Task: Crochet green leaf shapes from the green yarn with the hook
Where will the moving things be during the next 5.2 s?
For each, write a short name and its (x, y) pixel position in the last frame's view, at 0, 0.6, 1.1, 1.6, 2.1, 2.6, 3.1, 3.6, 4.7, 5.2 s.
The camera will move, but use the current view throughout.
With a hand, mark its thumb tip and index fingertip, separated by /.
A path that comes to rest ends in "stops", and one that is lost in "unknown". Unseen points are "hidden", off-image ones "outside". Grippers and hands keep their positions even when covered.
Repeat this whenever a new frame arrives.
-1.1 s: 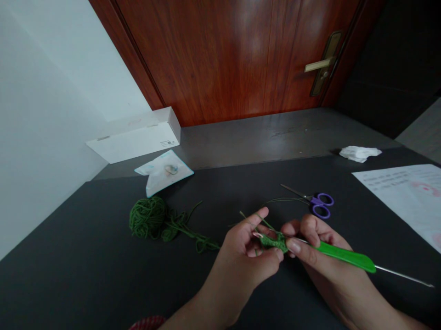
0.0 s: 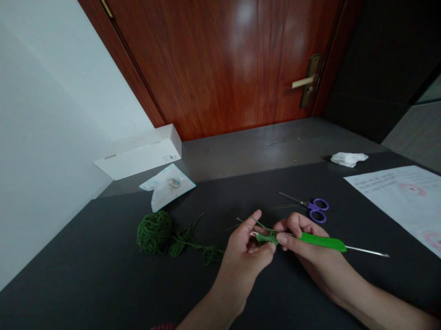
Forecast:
green-handled crochet hook: (320, 242) (308, 222) (309, 228) (314, 235) (315, 243) (321, 266) (319, 274) (299, 230) (328, 228) (338, 238)
green crocheted leaf piece: (268, 238) (264, 229) (266, 229) (268, 230) (264, 234) (276, 249) (281, 250) (280, 244) (286, 257) (284, 255)
left hand: (278, 244)/(260, 211) (264, 221)/(259, 207) (265, 223)/(247, 198) (269, 229)/(249, 202) (267, 232)/(246, 202) (278, 245)/(262, 211) (281, 245)/(264, 213) (284, 250)/(267, 212) (290, 261)/(277, 221) (288, 258)/(276, 220)
right hand: (279, 235)/(300, 239) (272, 225)/(287, 222) (271, 229)/(289, 227) (272, 234)/(291, 234) (293, 223)/(282, 244) (298, 254)/(289, 265) (293, 263)/(286, 269) (296, 207)/(296, 231) (310, 204)/(316, 252) (321, 212)/(316, 258)

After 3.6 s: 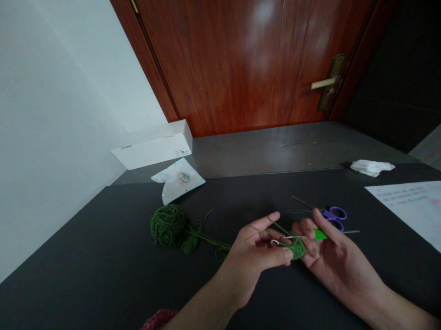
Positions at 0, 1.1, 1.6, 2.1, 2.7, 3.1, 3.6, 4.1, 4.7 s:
green-handled crochet hook: (318, 236) (354, 237) (366, 249) (374, 269) (351, 288) (333, 290) (372, 306) (330, 239) (336, 243)
green crocheted leaf piece: (296, 248) (302, 262) (300, 260) (293, 253) (287, 241) (291, 244) (288, 254) (293, 260) (283, 236)
left hand: (302, 254)/(281, 214) (307, 267)/(291, 224) (305, 264)/(291, 223) (300, 259)/(286, 220) (294, 247)/(275, 210) (292, 248)/(282, 210) (290, 261)/(295, 228) (295, 267)/(301, 226) (290, 238)/(279, 208)
right hand: (314, 211)/(314, 237) (332, 210)/(339, 261) (346, 219)/(338, 268) (358, 243)/(341, 279) (333, 270)/(310, 274) (313, 306)/(299, 284) (358, 314)/(323, 304) (312, 218)/(323, 249) (327, 221)/(320, 240)

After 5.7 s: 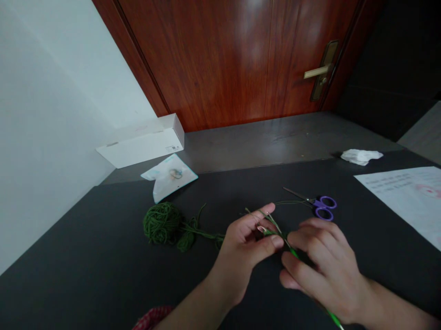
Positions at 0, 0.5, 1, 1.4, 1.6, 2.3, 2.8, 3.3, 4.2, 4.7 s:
green-handled crochet hook: (307, 278) (365, 301) (380, 288) (380, 267) (352, 239) (310, 281) (374, 299) (383, 305) (330, 235) (311, 279)
green crocheted leaf piece: (278, 237) (284, 249) (290, 268) (288, 277) (288, 263) (282, 249) (284, 254) (281, 267) (280, 246) (283, 247)
green yarn ball: (162, 224) (162, 224) (165, 226) (167, 226) (169, 227) (169, 227) (169, 227) (174, 230) stops
left hand: (288, 239)/(276, 206) (294, 253)/(285, 213) (291, 274)/(300, 238) (287, 279)/(307, 250) (291, 265)/(297, 234) (289, 245)/(272, 205) (291, 256)/(288, 216) (281, 268)/(304, 238) (284, 248)/(281, 211) (286, 246)/(267, 203)
right hand: (288, 275)/(284, 266) (368, 312)/(315, 286) (383, 298)/(347, 303) (355, 237)/(342, 282) (334, 218)/(330, 260) (292, 277)/(287, 269) (377, 312)/(323, 285) (384, 329)/(338, 310) (313, 210)/(309, 240) (290, 265)/(287, 266)

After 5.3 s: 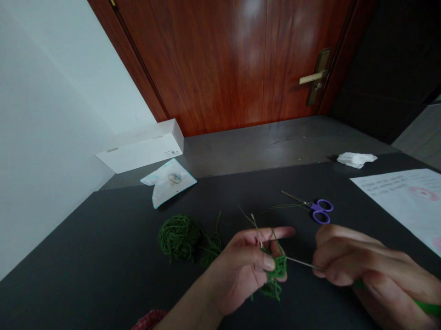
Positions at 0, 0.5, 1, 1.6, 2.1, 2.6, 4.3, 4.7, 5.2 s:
green-handled crochet hook: (379, 291) (349, 244) (312, 283) (311, 276) (315, 236) (332, 229) (341, 299) (379, 274) (323, 231)
green crocheted leaf piece: (278, 268) (278, 259) (279, 247) (280, 245) (284, 248) (290, 252) (283, 249) (286, 257) (278, 242)
left hand: (277, 269)/(293, 231) (279, 257)/(288, 228) (282, 247)/(270, 213) (284, 250)/(270, 211) (288, 249)/(275, 215) (293, 254)/(282, 220) (291, 258)/(280, 218) (291, 264)/(287, 227) (287, 248)/(282, 218)
right hand: (376, 295)/(335, 295) (331, 219)/(322, 252) (291, 267)/(286, 274) (288, 267)/(281, 266) (304, 215)/(302, 238) (309, 209)/(323, 241) (328, 322)/(297, 283) (350, 249)/(334, 283) (304, 213)/(306, 237)

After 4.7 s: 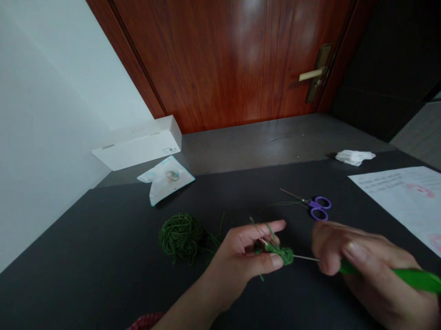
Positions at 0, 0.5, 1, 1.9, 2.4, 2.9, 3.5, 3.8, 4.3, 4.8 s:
green-handled crochet hook: (379, 272) (321, 228) (324, 240) (359, 301) (380, 296) (382, 278) (338, 268) (320, 282) (382, 299) (389, 297)
green crocheted leaf piece: (283, 255) (275, 240) (272, 235) (281, 252) (284, 267) (284, 271) (271, 240) (280, 250) (281, 264) (281, 275)
left hand: (289, 262)/(285, 224) (284, 246)/(279, 216) (279, 237)/(270, 210) (289, 254)/(283, 219) (283, 271)/(299, 243) (284, 273)/(300, 245) (283, 243)/(266, 205) (291, 260)/(279, 215) (283, 269)/(293, 229) (276, 279)/(303, 248)
right hand: (349, 247)/(332, 281) (303, 210)/(304, 235) (312, 217)/(302, 239) (356, 313)/(313, 288) (371, 297)/(341, 304) (370, 261)/(348, 295) (311, 247)/(299, 267) (294, 299)/(290, 281) (385, 315)/(341, 307) (388, 288)/(357, 310)

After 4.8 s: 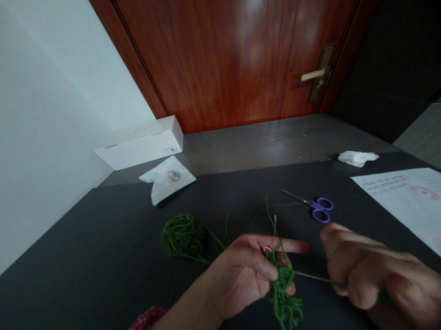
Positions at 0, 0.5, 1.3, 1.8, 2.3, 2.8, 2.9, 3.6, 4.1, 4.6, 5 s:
green-handled crochet hook: (393, 300) (340, 256) (389, 293) (340, 241) (332, 245) (336, 251) (339, 255) (341, 259) (335, 255) (340, 255) (343, 256)
green crocheted leaf piece: (283, 276) (276, 242) (276, 258) (276, 243) (279, 241) (278, 241) (277, 241) (278, 239) (277, 241) (279, 242) (279, 244)
left hand: (278, 280)/(305, 249) (287, 246)/(271, 206) (275, 263)/(292, 229) (281, 248)/(279, 215) (291, 250)/(275, 211) (290, 253)/(275, 210) (290, 254)/(276, 211) (286, 246)/(276, 214) (284, 248)/(271, 212) (279, 251)/(273, 214) (260, 250)/(277, 222)
right hand: (392, 291)/(360, 313) (329, 235)/(312, 259) (374, 297)/(340, 299) (323, 216)/(314, 245) (309, 224)/(304, 244) (290, 243)/(310, 249) (290, 244)/(311, 252) (290, 245)/(311, 256) (288, 248)/(309, 254) (290, 245)/(311, 253) (292, 245)/(315, 254)

